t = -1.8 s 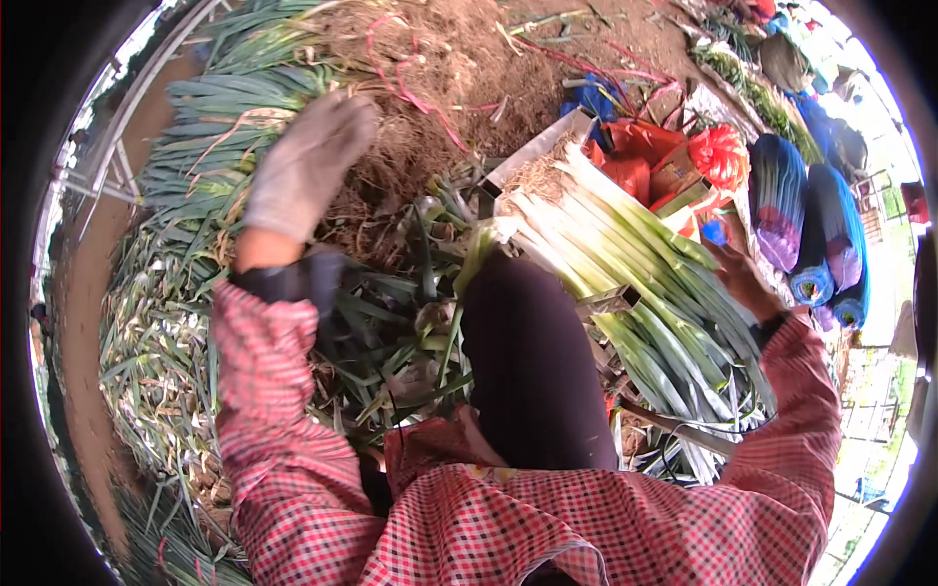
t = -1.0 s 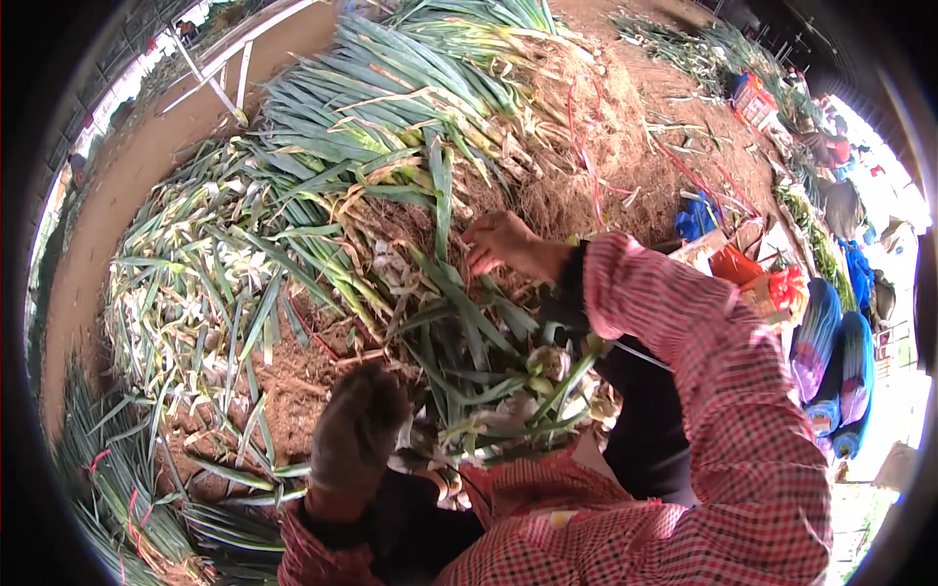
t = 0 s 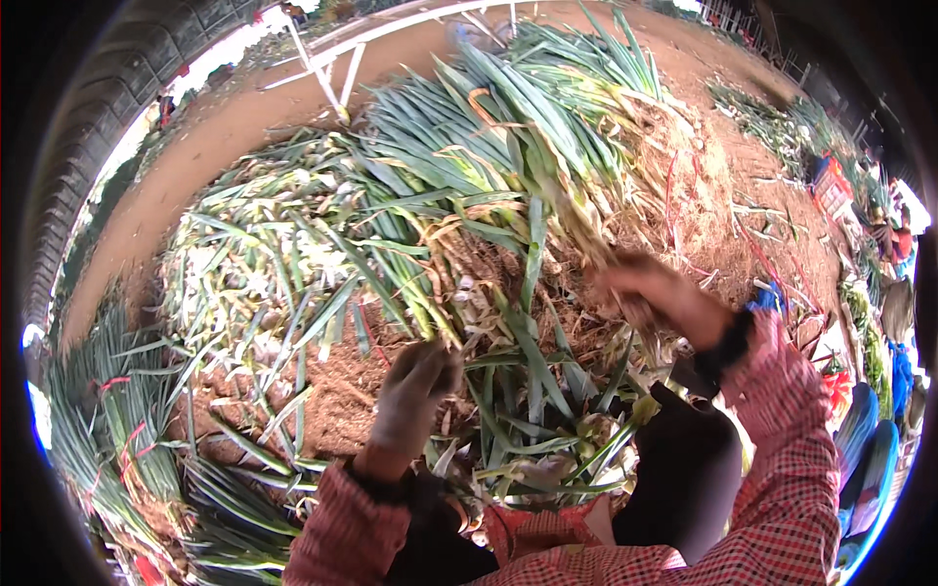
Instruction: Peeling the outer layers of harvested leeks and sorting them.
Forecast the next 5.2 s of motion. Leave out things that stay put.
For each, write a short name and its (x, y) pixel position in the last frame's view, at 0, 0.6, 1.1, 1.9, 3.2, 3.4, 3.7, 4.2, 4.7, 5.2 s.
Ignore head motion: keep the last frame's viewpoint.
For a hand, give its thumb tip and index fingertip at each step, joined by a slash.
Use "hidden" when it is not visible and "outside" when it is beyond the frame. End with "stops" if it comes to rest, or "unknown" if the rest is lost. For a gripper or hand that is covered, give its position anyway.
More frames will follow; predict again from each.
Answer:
long green leek with white stalk: (554, 190) (428, 339) (367, 384) (304, 370) (341, 352) (343, 349) (337, 351) (272, 386) (275, 370) (324, 365)
left hand: (419, 358)/(441, 350) (410, 344)/(446, 323) (333, 361)/(366, 328) (272, 339)/(293, 337) (316, 349)/(336, 317) (328, 351)/(337, 324) (327, 339)/(340, 323) (237, 362)/(242, 357) (259, 375)/(270, 346) (276, 347)/(325, 296)
right hand: (598, 277)/(582, 280) (478, 430)/(496, 414) (398, 400)/(400, 398) (429, 460)/(417, 451) (383, 378)/(379, 345) (371, 388)/(383, 333) (365, 393)/(365, 336) (519, 492)/(496, 473) (389, 409)/(365, 380) (378, 427)/(392, 419)

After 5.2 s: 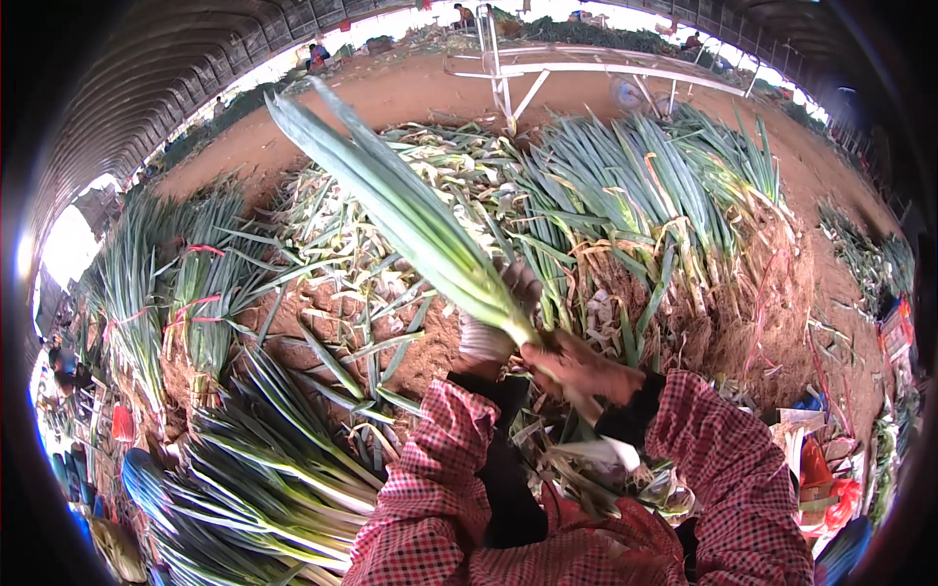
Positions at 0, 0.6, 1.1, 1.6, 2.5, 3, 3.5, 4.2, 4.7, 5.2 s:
long green leek with white stalk: (491, 300) (465, 300) (436, 290) (409, 311) (416, 313) (460, 278) (460, 261) (209, 462) (273, 502) hidden
left hand: (451, 273)/(509, 252) (428, 274)/(451, 262) (410, 276)/(440, 263) (335, 289)/(360, 269) (332, 285)/(360, 270) (444, 266)/(430, 255) (491, 267)/(489, 267) (162, 404)/(169, 407) (297, 471)/(291, 461) (592, 341)/(604, 335)
right hand: (518, 361)/(525, 363) (516, 354)/(533, 297) (538, 323)/(530, 331) (618, 387)/(629, 351) (658, 381)/(657, 371) (560, 324)/(571, 316) (552, 392)/(554, 377) (656, 424)/(656, 421) (623, 447)/(626, 449) (649, 331)/(654, 322)

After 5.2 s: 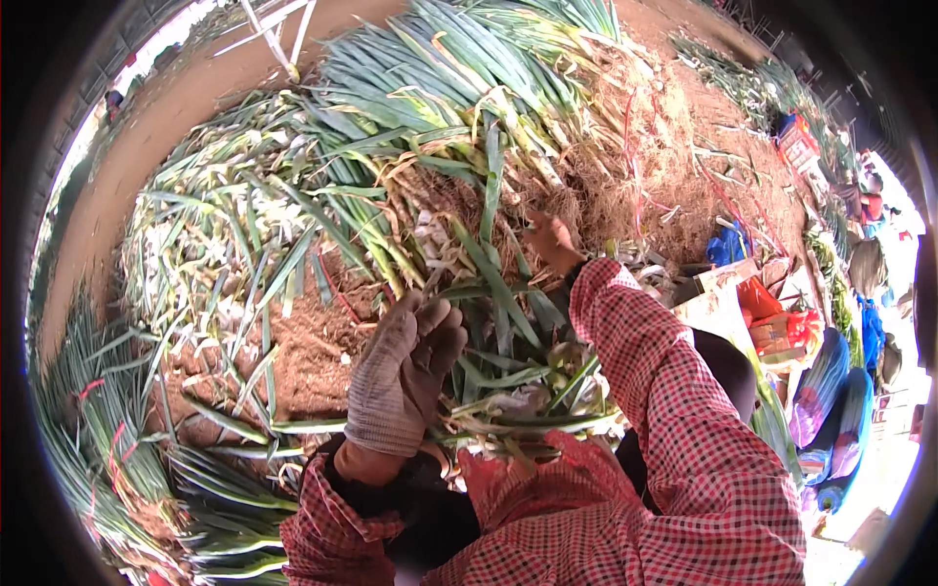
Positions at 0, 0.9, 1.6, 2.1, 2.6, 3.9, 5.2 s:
thick leek with bushy roots: (498, 132) (426, 186) (263, 283) (270, 325) (290, 297) (231, 330) (231, 338)
left hand: (399, 320)/(419, 299) (374, 256)/(380, 251) (271, 259)/(271, 237) (229, 280)/(252, 229) (252, 280)/(275, 249) (191, 324)/(203, 300) (175, 328)/(192, 314)
right hand: (518, 226)/(523, 211) (521, 341)/(502, 319) (348, 262)/(369, 245) (334, 309)/(342, 290) (355, 268)/(369, 236) (603, 304)/(606, 260) (524, 331)/(529, 343)

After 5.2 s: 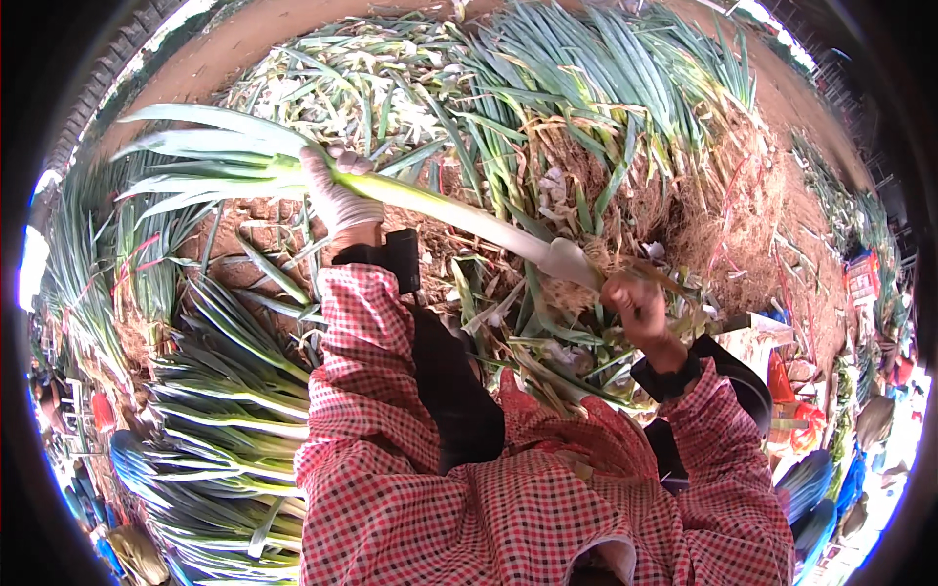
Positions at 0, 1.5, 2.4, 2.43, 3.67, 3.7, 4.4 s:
thick leek with bushy roots: (356, 183) (388, 186) (346, 179) (350, 181) (352, 195) (351, 197) (375, 205)
left hand: (299, 153)/(320, 151) (338, 145)/(353, 152) (294, 167)/(319, 111) (296, 168)/(321, 112) (259, 180)/(280, 141) (259, 181)/(280, 141) (291, 168)/(314, 167)
right hand: (611, 285)/(607, 300) (538, 275)/(539, 236) (648, 297)/(644, 269) (638, 292)/(636, 263) (640, 268)/(641, 256) (643, 274)/(641, 255) (577, 291)/(548, 246)

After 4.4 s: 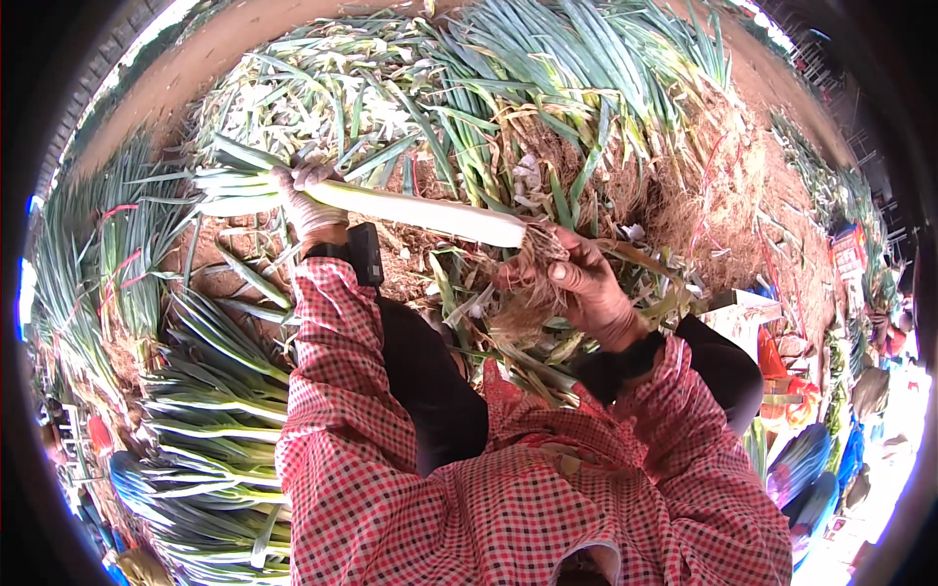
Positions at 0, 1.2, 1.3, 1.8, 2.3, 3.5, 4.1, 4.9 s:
thick leek with bushy roots: (344, 198) (304, 181) (279, 187) (119, 393) (226, 462) hidden hidden hidden
leafy leek with bent leaf: hidden hidden hidden hidden hidden (575, 135) (503, 151) (475, 164)
left hand: (264, 168)/(287, 165) (247, 168)/(263, 168) (233, 170)/(247, 172) (68, 381)/(80, 382) (173, 439)/(178, 432) (521, 254)/(523, 255) (449, 163)/(444, 161) (387, 144)/(448, 124)
right hand: (549, 271)/(519, 228) (561, 370)/(563, 335) (546, 362)/(548, 328) (599, 340)/(592, 327) (596, 361)/(592, 356) (585, 205)/(598, 182) (541, 273)/(533, 264) (498, 191)/(498, 208)

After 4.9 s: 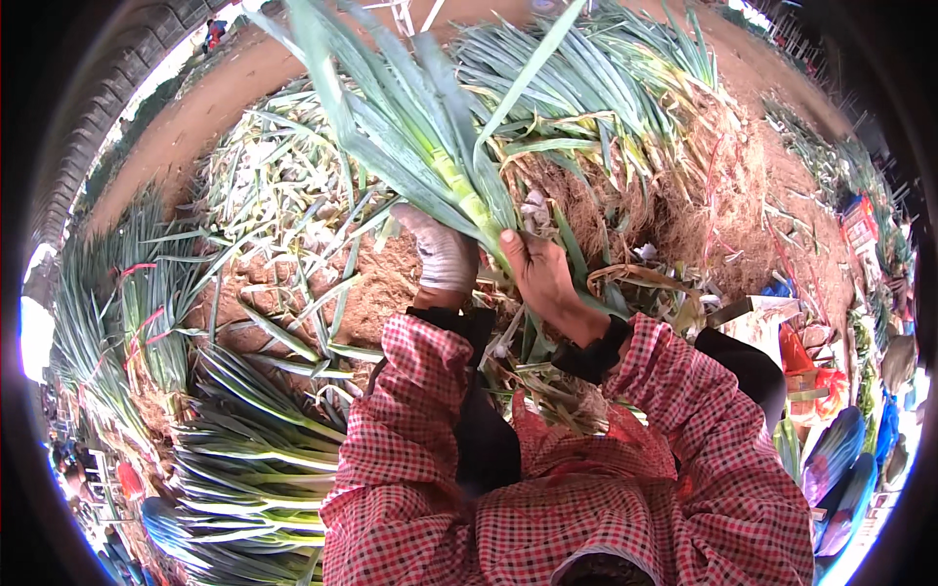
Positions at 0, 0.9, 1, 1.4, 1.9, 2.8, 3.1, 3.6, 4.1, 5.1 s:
leafy leek with bent leaf: (476, 212) (345, 253) (367, 245) (443, 204) (457, 224) (411, 209) (412, 229) (443, 202) (391, 219) (426, 187)
left hand: (387, 206)/(444, 177) (322, 227)/(326, 235) (349, 215)/(346, 223) (410, 195)/(424, 188) (449, 201)/(468, 201) (373, 202)/(394, 191) (335, 218)/(426, 169) (421, 193)/(465, 183) (336, 188)/(379, 185) (400, 176)/(426, 173)
right hand: (497, 242)/(501, 256) (623, 357)/(624, 331) (540, 326)/(531, 286) (457, 217)/(463, 218) (460, 253)/(464, 244) (490, 267)/(477, 227) (448, 288)/(466, 293) (479, 239)/(484, 229) (561, 289)/(561, 310) (492, 239)/(499, 225)

